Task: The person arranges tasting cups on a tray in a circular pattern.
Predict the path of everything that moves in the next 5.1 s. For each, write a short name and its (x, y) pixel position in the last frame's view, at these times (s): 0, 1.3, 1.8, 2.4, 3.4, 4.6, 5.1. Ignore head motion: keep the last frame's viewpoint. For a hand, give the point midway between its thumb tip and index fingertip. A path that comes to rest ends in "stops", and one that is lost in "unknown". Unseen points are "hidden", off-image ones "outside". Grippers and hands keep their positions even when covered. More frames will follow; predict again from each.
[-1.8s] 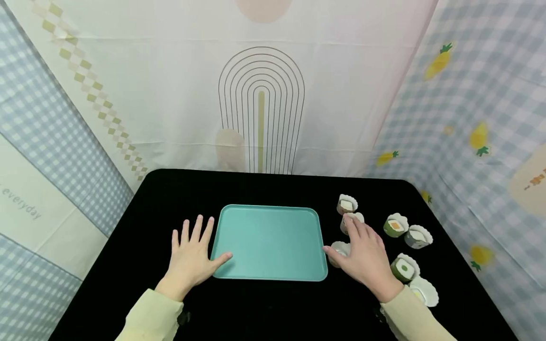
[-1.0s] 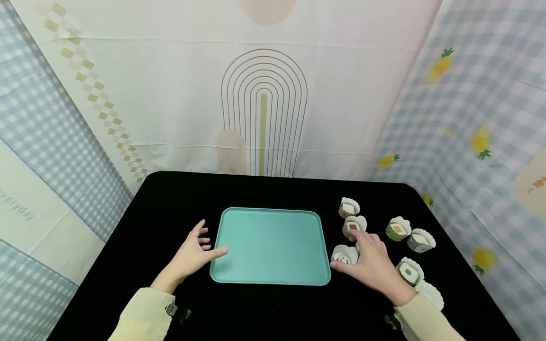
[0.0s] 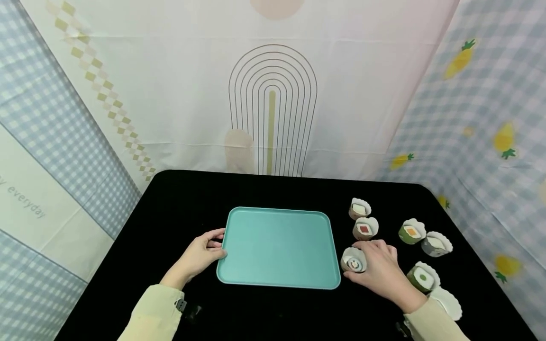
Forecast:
paper cup with white swirl treat: (353, 261) (306, 223) (295, 229) (283, 220) (280, 215) stops
right hand: (350, 259) (304, 221) (294, 225) (287, 217) (288, 210) (357, 229) (376, 235)

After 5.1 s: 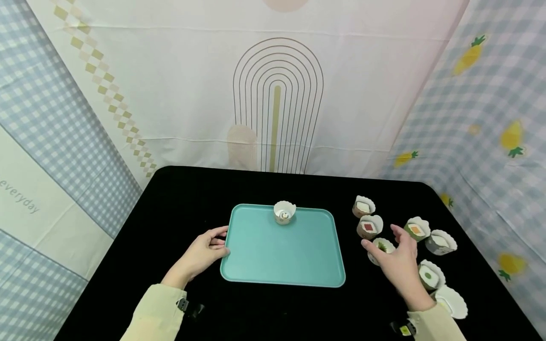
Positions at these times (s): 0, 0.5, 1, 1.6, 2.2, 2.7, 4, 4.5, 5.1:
paper cup with dark green garnish: (381, 251) (381, 250) (381, 251) (368, 248) (323, 236) (309, 229) (303, 224) stops
right hand: (381, 233) (382, 240) (379, 248) (369, 245) (324, 233) (309, 226) (305, 221) (304, 221) (315, 219)

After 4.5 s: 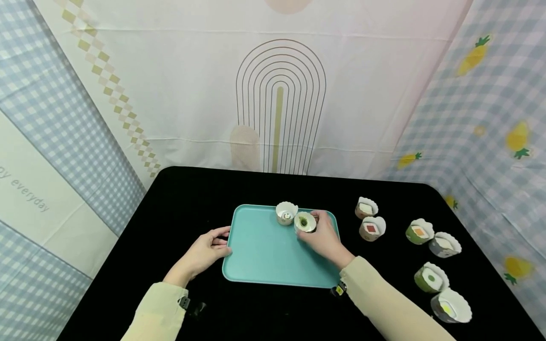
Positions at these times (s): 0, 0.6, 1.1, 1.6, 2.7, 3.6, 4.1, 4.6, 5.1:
paper cup with red-centered sushi: (372, 228) (372, 228) (372, 228) (372, 228) (372, 228) (371, 228) (368, 226) (349, 228) (335, 237)
right hand: (306, 221) (317, 220) (341, 219) (363, 216) (369, 224) (363, 231) (359, 229) (345, 230) (332, 238)

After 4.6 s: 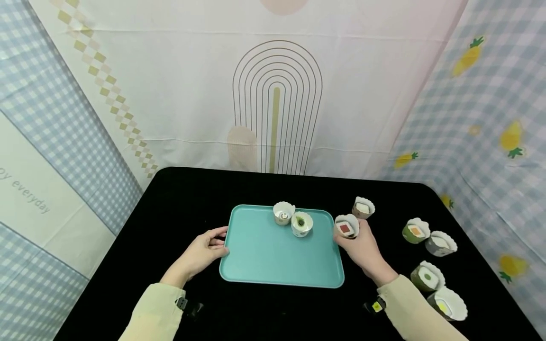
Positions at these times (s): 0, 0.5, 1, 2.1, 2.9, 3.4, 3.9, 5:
paper cup with red-centered sushi: (346, 227) (332, 237) (323, 240) (316, 240) stops
right hand: (342, 229) (329, 237) (320, 242) (314, 241) (313, 241) (316, 240) (319, 238) (412, 251)

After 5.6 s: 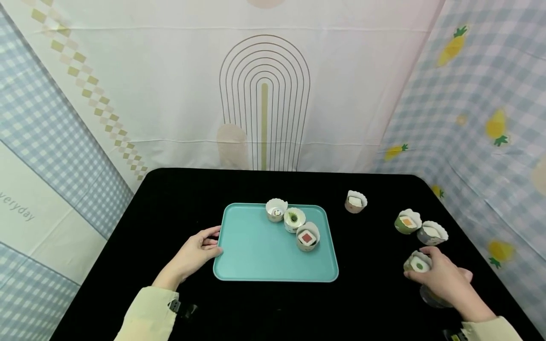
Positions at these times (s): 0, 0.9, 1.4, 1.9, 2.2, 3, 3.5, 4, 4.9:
green paper cup with green-dot sushi: (417, 266) (397, 260) (384, 257) (356, 251) (336, 254) (319, 262) (321, 262) (310, 260) (307, 260)
right hand: (415, 257) (393, 258) (381, 255) (353, 249) (333, 253) (318, 262) (322, 265) (312, 264) (309, 264)

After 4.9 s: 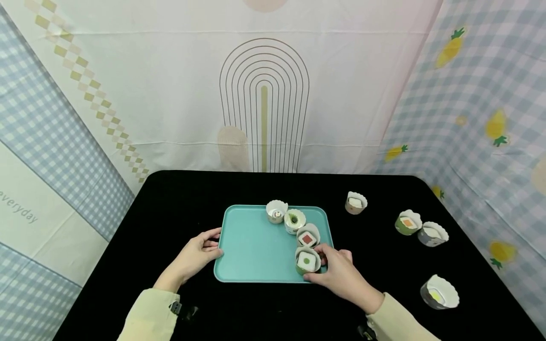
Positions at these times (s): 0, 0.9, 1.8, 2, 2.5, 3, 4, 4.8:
gray paper cup with yellow-centered sushi: (439, 293) (439, 293) (439, 293) (439, 293) (439, 290) (432, 282) (364, 263) (307, 255)
right hand: (309, 265) (318, 262) (426, 257) (437, 266) (433, 284) (427, 278) (356, 260) (301, 252)

